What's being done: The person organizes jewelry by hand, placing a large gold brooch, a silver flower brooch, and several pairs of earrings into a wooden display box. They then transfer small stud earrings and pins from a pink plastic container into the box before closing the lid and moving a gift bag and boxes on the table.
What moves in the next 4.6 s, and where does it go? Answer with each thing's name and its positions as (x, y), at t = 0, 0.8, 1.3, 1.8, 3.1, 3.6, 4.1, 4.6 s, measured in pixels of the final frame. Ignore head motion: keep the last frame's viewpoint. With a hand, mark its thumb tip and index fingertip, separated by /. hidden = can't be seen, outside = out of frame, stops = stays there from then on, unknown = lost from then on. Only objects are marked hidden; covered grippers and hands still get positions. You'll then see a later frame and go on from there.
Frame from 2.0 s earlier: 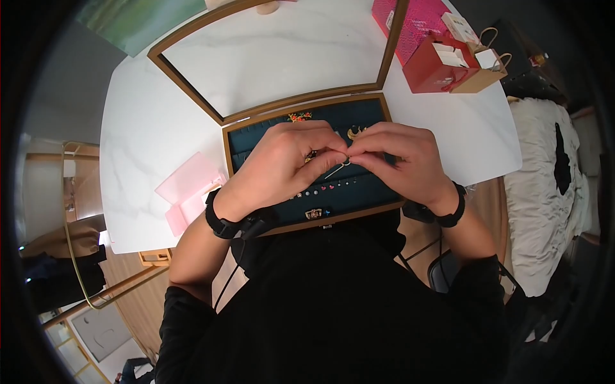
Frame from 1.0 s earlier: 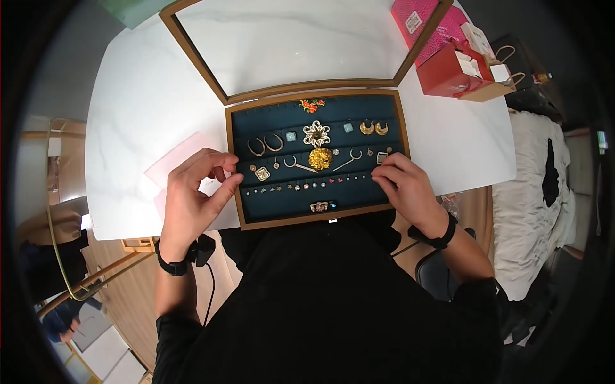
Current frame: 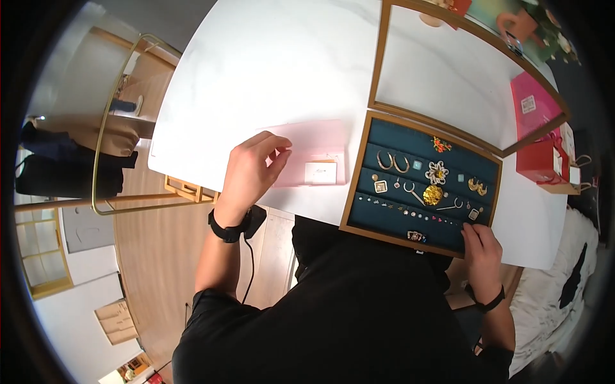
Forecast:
pink plastic container: (307, 154) (307, 154) (295, 148) (295, 146) (287, 154) (286, 155) (282, 152) (282, 152)
small silver stud earring: hidden hidden hidden hidden hidden hidden (308, 163) (319, 158)
left hand: (287, 153)/(288, 145) (314, 166)/(320, 160) (307, 160)/(314, 156) (322, 168)/(323, 163) (301, 179)/(303, 176) (299, 181)/(299, 177) (301, 170)/(303, 164) (310, 163)/(314, 155)
right hand: (467, 235)/(467, 227) (346, 165)/(347, 164) (348, 162)/(346, 162) (347, 157)/(345, 158) (339, 158)/(340, 159) (340, 155)/(338, 155) (339, 151)/(340, 149) (330, 158)/(333, 158)

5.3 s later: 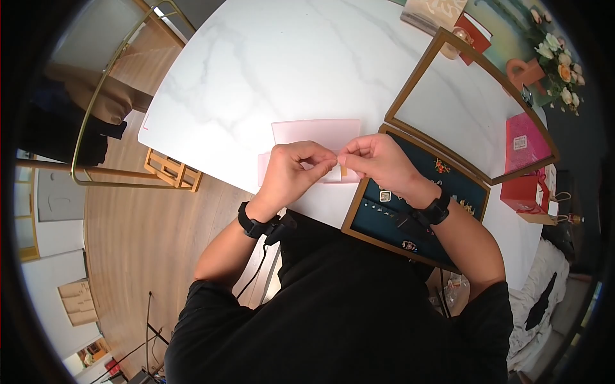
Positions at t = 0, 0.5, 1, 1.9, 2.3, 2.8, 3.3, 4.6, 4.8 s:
small silver stud earring: (337, 158) (334, 157) (317, 149) (318, 169) (296, 167) (297, 168) hidden (309, 160) (322, 163)
left hand: (330, 163)/(332, 158) (329, 158)/(331, 157) (312, 149)/(313, 146) (309, 172)/(312, 167) (286, 169)/(288, 162) (288, 171)/(289, 165) (300, 175)/(304, 169) (301, 161)/(303, 159) (314, 164)/(316, 162)
right hand: (339, 158)/(337, 162) (335, 161)/(333, 156) (346, 157)/(348, 157) (354, 165)/(356, 166) (356, 169)/(355, 167) (353, 170)/(353, 167) (354, 166)/(353, 163) stops

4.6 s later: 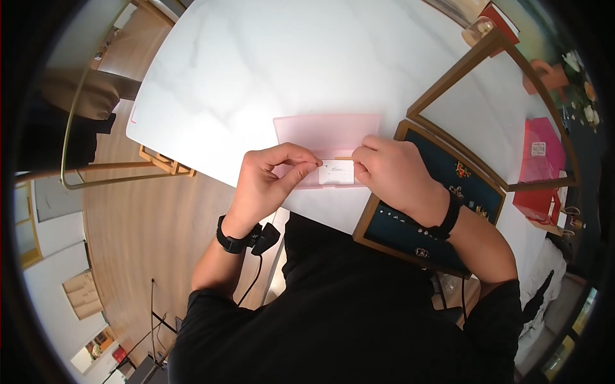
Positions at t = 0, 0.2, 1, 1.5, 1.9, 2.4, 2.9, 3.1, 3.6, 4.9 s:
small silver stud earring: (320, 164) (337, 171) (429, 229) (429, 229) (426, 228) (424, 228) (429, 231) (431, 232) (444, 245) (469, 254)
left hand: (311, 165)/(313, 163) (326, 170)/(329, 168) (416, 224)/(419, 221) (415, 225)/(421, 223) (413, 223)/(418, 221) (411, 223)/(418, 219) (416, 226)/(422, 224) (417, 228)/(424, 226) (431, 241)/(437, 239) (463, 247)/(467, 249)
right hand: (364, 166)/(367, 166) (370, 169)/(372, 166) (471, 256)/(472, 254) (465, 256)/(468, 252) (465, 258)/(467, 255) (464, 254)/(466, 253) (467, 253)/(469, 252) (466, 254)/(469, 253) (473, 255)/(476, 253) (480, 267)/(483, 267)

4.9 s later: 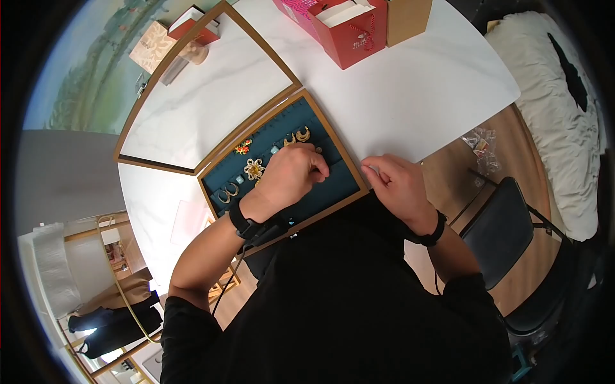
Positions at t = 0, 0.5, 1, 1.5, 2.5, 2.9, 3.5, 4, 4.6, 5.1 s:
pink plastic container: (190, 222) (190, 222) (190, 222) (190, 222) (193, 232) (196, 231) stops
left hand: (320, 177)/(325, 173) (320, 177)/(323, 174) (303, 182)/(310, 174) (243, 240)/(236, 235) (202, 254)/(200, 250) (206, 252)/(207, 247) (208, 253)/(209, 248) (208, 252)/(208, 248) (205, 259)/(204, 257) (209, 257)/(209, 252)
right hand: (365, 167)/(365, 163) (362, 167)/(363, 164) (360, 169)/(360, 166) (318, 193)/(314, 188) (205, 238)/(203, 238) (208, 236)/(206, 234) stops

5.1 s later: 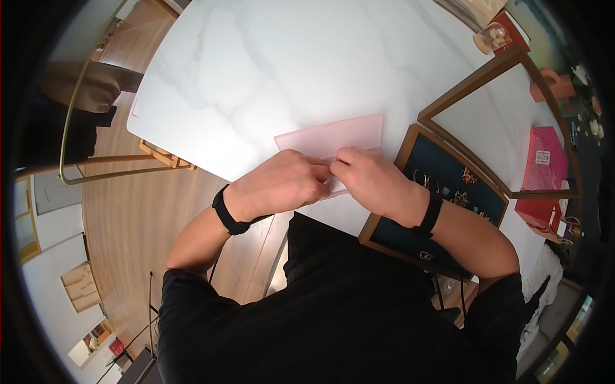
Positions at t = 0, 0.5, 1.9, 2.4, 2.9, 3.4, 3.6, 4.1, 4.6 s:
small silver pin earring: hidden hidden hidden hidden (337, 179) (419, 223) (440, 231) (473, 245) (476, 262)
left hand: (309, 193)/(320, 190) (318, 203)/(323, 194) (317, 199)/(318, 188) (308, 182)/(309, 174) (312, 178)/(314, 174) (407, 227)/(415, 220) (431, 231)/(436, 227) (470, 239)/(468, 239) (476, 257)/(475, 256)
right hand: (347, 179)/(343, 176) (347, 177)/(344, 175) (347, 177)/(344, 174) (344, 177)/(344, 174) (347, 184)/(349, 181) (422, 228)/(425, 224) (441, 237)/(446, 234) (474, 250)/(486, 243) (476, 269)/(485, 264)

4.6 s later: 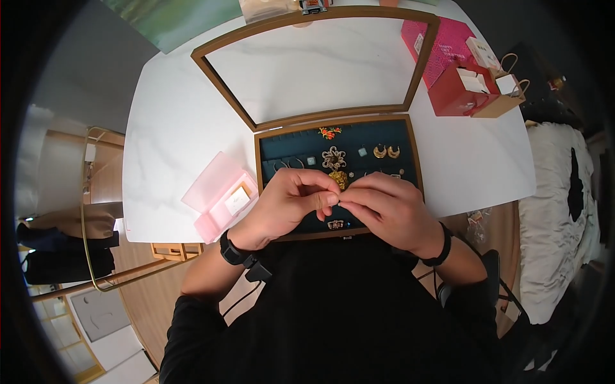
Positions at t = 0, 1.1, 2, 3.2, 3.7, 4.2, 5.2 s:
small silver pin earring: (338, 200) (341, 206) (353, 218) (405, 196) stops
left hand: (336, 195)/(340, 196) (339, 203)/(342, 206) (342, 212)/(347, 208) (314, 214)/(321, 207) (315, 214)/(321, 206) (330, 196)/(327, 187) (333, 211)/(332, 202)
right hand: (346, 207)/(342, 196) (349, 214)/(349, 204) (361, 221)/(365, 214) (411, 197)/(411, 194) (419, 205)/(413, 196) (415, 195)/(417, 188) (410, 197)/(409, 190)

